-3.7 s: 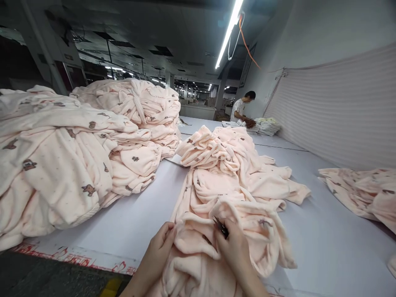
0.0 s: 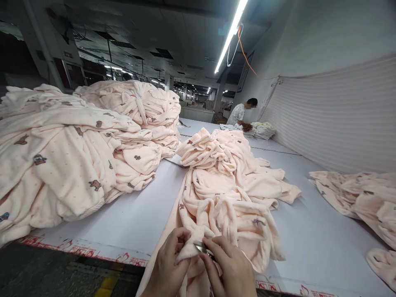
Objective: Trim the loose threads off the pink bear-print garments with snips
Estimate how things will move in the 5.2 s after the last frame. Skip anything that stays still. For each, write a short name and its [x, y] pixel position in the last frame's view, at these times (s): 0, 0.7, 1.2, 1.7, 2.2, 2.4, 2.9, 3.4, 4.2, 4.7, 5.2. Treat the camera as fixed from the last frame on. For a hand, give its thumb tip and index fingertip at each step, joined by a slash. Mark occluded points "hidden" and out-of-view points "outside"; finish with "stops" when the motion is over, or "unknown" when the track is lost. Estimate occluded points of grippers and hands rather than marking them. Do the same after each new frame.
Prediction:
black thread snips: [204, 249] [210, 240] [214, 241] [220, 239] [235, 263] [241, 261] [242, 262] [226, 246] [240, 201] [224, 224] [221, 235]
pink bear-print garment: [223, 226] [222, 224] [223, 227] [219, 236] [218, 237] [222, 235] [229, 235] [229, 229] [215, 218] [220, 215] [212, 222]
left hand: [187, 253]/[189, 238] [193, 242]/[193, 236] [194, 227]/[206, 235] [195, 221]/[200, 230] [188, 223]/[185, 227] [216, 293]/[211, 277] [212, 259]/[220, 257] [211, 245]/[215, 246] [198, 230]/[195, 229] unknown
right hand: [207, 252]/[203, 239] [211, 244]/[207, 233] [211, 244]/[206, 233] [213, 240]/[210, 235] [227, 264]/[225, 271] [231, 261]/[230, 266] [242, 265]/[237, 254] [228, 250]/[221, 241] [235, 199]/[237, 194] [215, 225]/[217, 214] [185, 288]/[178, 278]

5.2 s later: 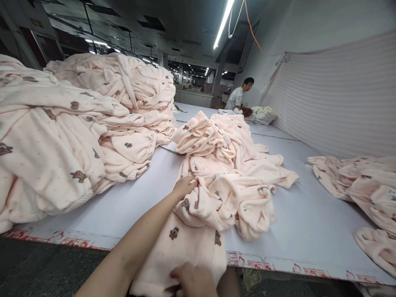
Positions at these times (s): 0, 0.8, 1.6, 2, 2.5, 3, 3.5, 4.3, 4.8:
black thread snips: [219, 224] [212, 246] [187, 252] [187, 246] [192, 242] [191, 244] [190, 238] [202, 238] [206, 238]
left hand: [200, 180]/[198, 179] [166, 262]/[174, 263] [161, 258]/[167, 270] [161, 258]/[168, 269] [167, 252]/[168, 256] [162, 256]/[171, 259] [164, 261]/[174, 263] [173, 242]/[172, 229] [182, 241]/[182, 225]
right hand: [182, 274]/[176, 265] [210, 250]/[203, 240] [187, 257]/[179, 246] [190, 252]/[182, 247] [198, 246]/[191, 234] [192, 251]/[186, 240] [193, 242]/[186, 244] [196, 242]/[193, 230] [203, 242]/[197, 234]

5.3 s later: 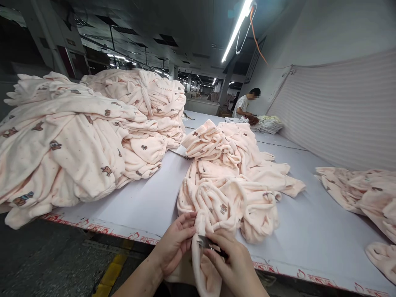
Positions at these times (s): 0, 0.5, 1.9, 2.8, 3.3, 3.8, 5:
black thread snips: [212, 245] [228, 245] [196, 217] [198, 211] [202, 210] [201, 210] [206, 221]
pink bear-print garment: [220, 210] [222, 203] [211, 186] [212, 183] stops
left hand: [198, 229]/[196, 215] [210, 191]/[215, 187] [181, 224]/[181, 223] [184, 204]/[193, 203] [184, 204]/[193, 203] [187, 205]/[196, 203] [189, 208]/[193, 197]
right hand: [209, 248]/[204, 239] [216, 245]/[217, 237] [196, 217]/[192, 217] [199, 212]/[196, 205] [199, 211]/[196, 206] [200, 212]/[197, 209] [203, 223]/[200, 216]

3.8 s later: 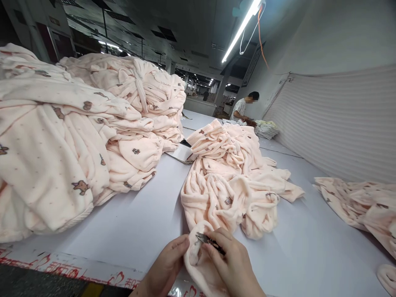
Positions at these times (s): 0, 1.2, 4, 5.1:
black thread snips: [209, 242] [217, 259] outside outside
pink bear-print garment: [221, 204] [224, 204] [262, 236] [271, 240]
left hand: [193, 238]/[204, 235] [194, 240]/[199, 222] outside/[256, 285] outside/[289, 285]
right hand: [209, 246]/[204, 240] [213, 262]/[209, 250] outside/[311, 279] outside

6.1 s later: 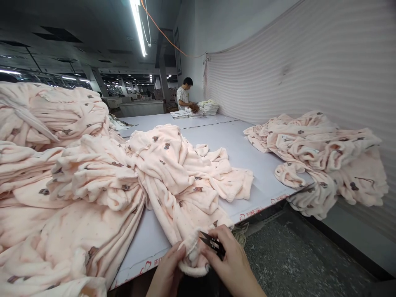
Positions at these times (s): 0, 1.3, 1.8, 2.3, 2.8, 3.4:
black thread snips: [212, 243] [210, 246] [211, 243] [223, 222] [228, 220] [210, 235]
pink bear-print garment: [183, 205] [185, 203] [186, 197] [182, 199] [178, 197] [175, 201]
left hand: [187, 244]/[196, 239] [193, 242]/[203, 239] [200, 235]/[209, 235] [196, 262]/[196, 257] [206, 258]/[197, 239] [192, 241]/[194, 232]
right hand: [207, 245]/[207, 241] [212, 252]/[206, 240] [215, 249]/[207, 237] [227, 224]/[221, 222] [217, 223]/[218, 231] [215, 239]/[210, 225]

